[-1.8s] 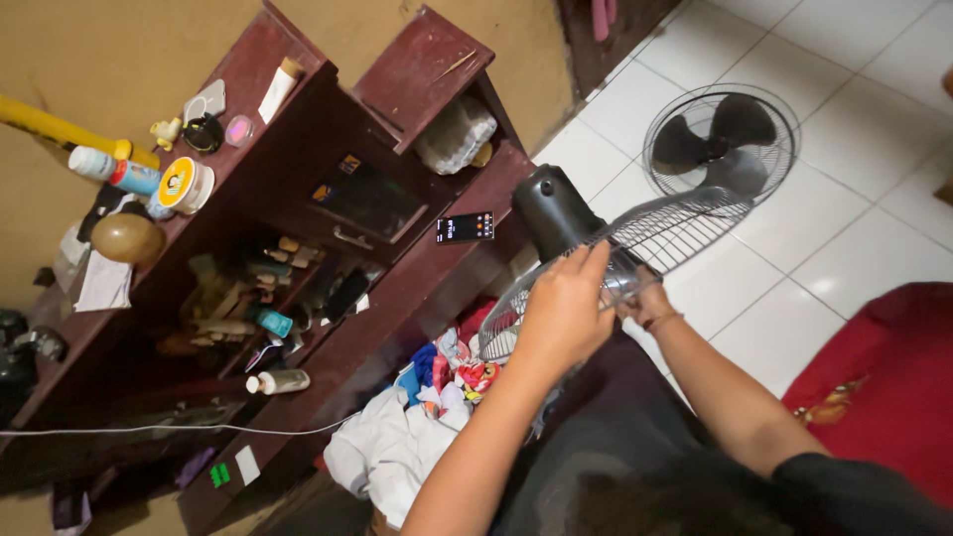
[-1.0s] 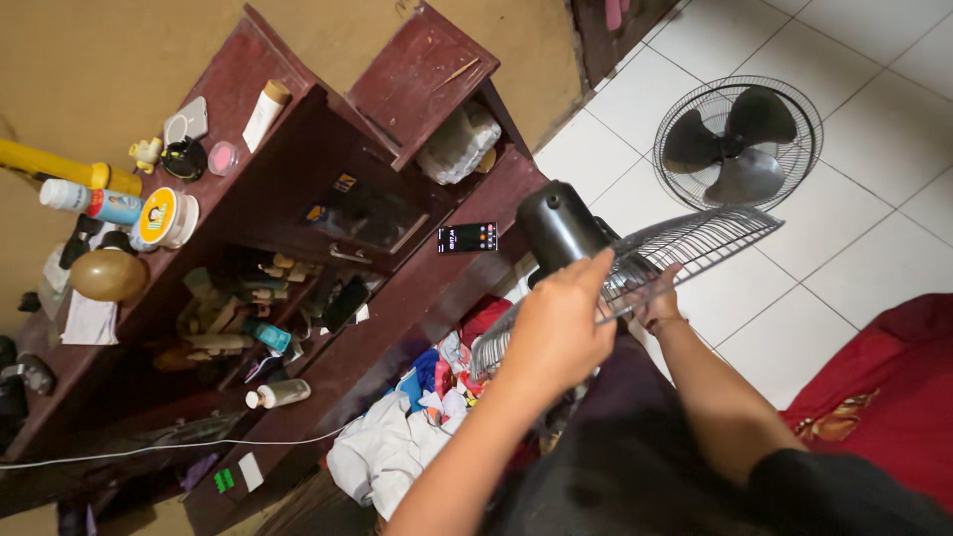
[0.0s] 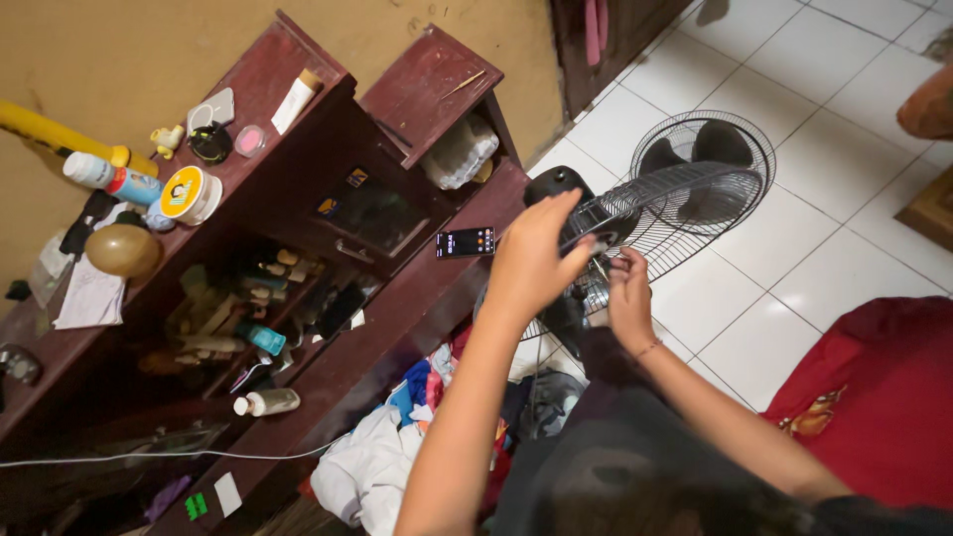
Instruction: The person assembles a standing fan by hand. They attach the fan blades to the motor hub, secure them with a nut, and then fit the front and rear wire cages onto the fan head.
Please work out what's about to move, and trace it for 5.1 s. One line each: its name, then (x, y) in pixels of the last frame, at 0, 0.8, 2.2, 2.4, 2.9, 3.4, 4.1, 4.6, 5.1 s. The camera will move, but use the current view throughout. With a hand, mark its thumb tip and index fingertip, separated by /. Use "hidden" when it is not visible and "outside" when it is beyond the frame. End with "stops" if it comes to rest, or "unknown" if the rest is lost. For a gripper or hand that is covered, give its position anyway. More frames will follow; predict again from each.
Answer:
black wire rear fan cage: (622, 243) (638, 260) (630, 260) (631, 263) (633, 251) stops
left hand: (591, 237)/(575, 189) (525, 291)/(553, 236) (529, 291)/(550, 242) (535, 281)/(542, 248) (518, 325)/(520, 282) (513, 329)/(520, 285) stops
right hand: (611, 272)/(622, 252) (581, 271)/(605, 255) (579, 274)/(611, 249) (582, 274)/(617, 250) (591, 272)/(618, 255) stops

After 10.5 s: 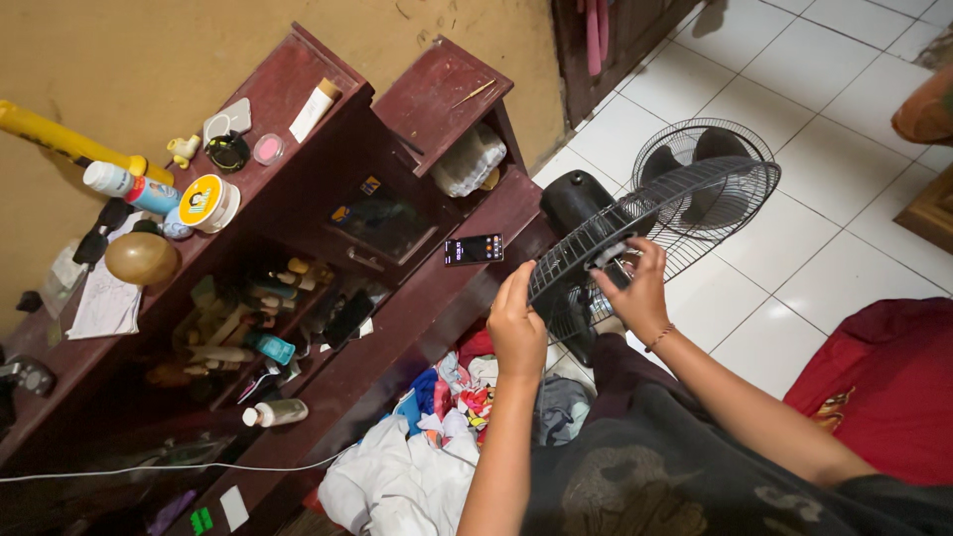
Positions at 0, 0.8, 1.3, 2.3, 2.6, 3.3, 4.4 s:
right hand: (599, 273)/(629, 245) (598, 276)/(634, 246) (603, 259)/(628, 249) (598, 262)/(619, 245) (596, 279)/(607, 263) (600, 255)/(619, 251) (591, 267)/(617, 242)

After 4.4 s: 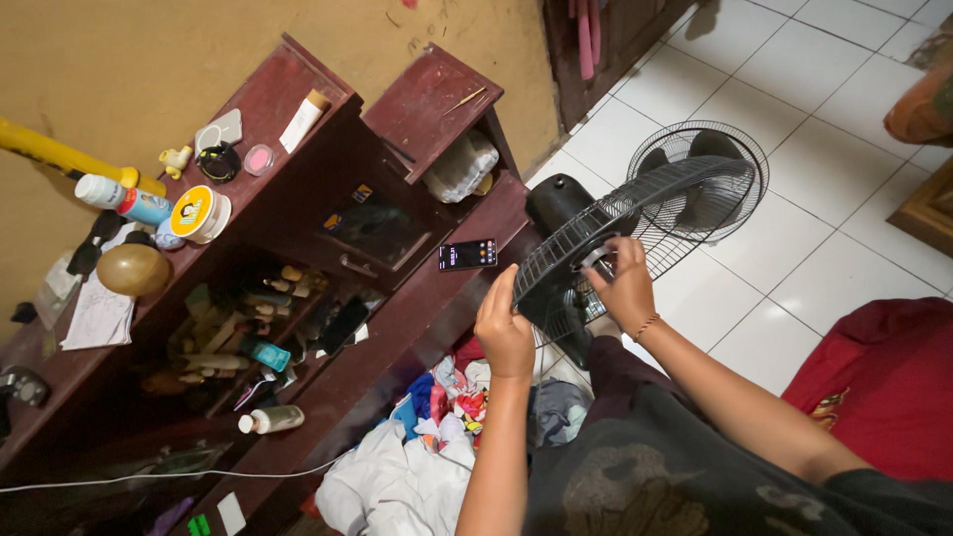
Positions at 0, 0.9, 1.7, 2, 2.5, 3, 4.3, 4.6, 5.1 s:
right hand: (584, 270)/(609, 245) (581, 266)/(600, 246) (585, 260)/(609, 248) (584, 271)/(613, 244) (605, 247)/(613, 248) (587, 263)/(619, 239) (602, 254)/(616, 250) (591, 267)/(619, 248) (596, 256)/(622, 246)

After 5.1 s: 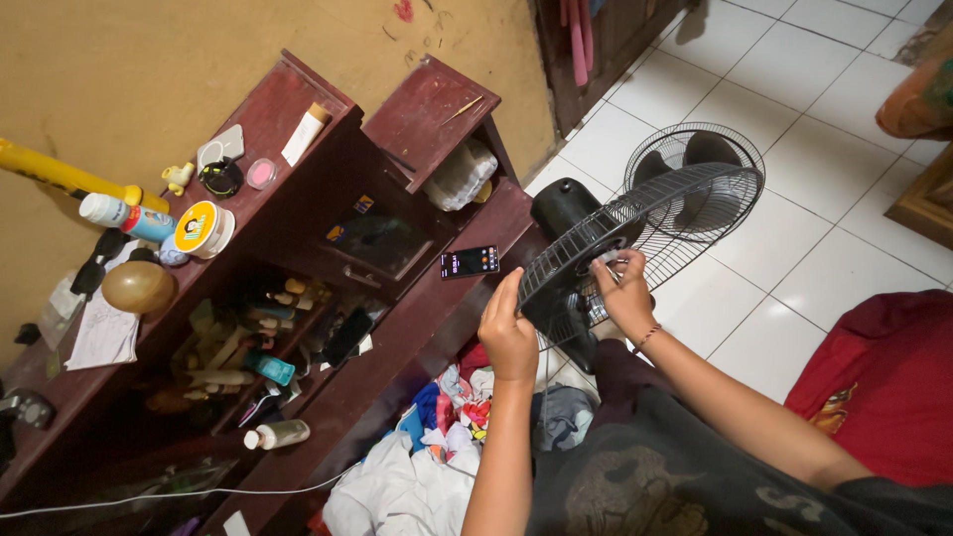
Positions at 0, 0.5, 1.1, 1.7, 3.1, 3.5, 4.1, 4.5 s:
right hand: (594, 263)/(620, 253) (589, 277)/(607, 255) (590, 273)/(613, 250) (593, 268)/(619, 255) (583, 269)/(605, 251) (582, 273)/(599, 254) (582, 269)/(609, 249) (582, 272)/(613, 249)

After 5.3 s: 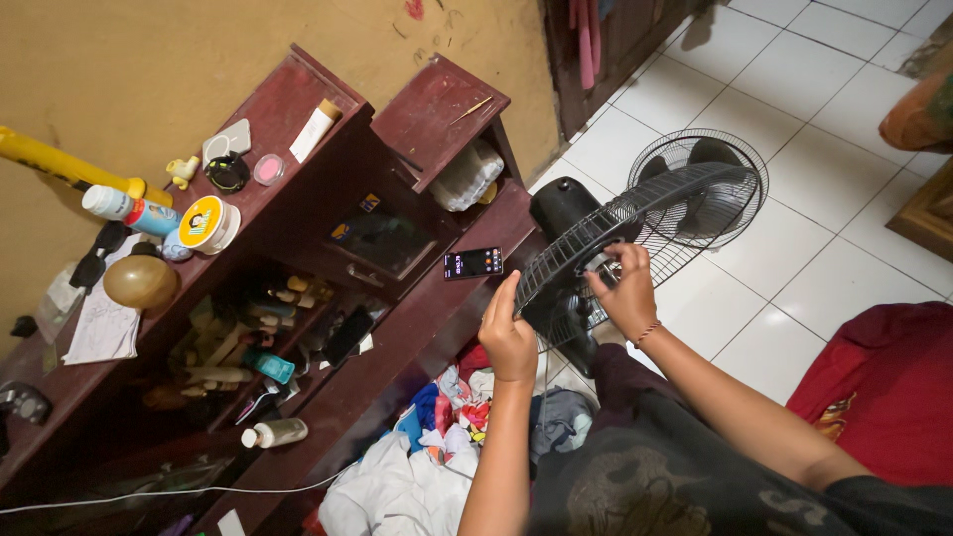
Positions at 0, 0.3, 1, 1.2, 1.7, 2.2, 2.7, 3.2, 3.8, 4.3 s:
right hand: (588, 274)/(609, 250) (594, 262)/(621, 246) (587, 275)/(611, 251) (598, 263)/(619, 245) (591, 263)/(615, 250) (607, 251)/(607, 254) (606, 254)/(608, 255) (598, 253)/(614, 251) (583, 272)/(614, 249) (603, 251)/(614, 250)

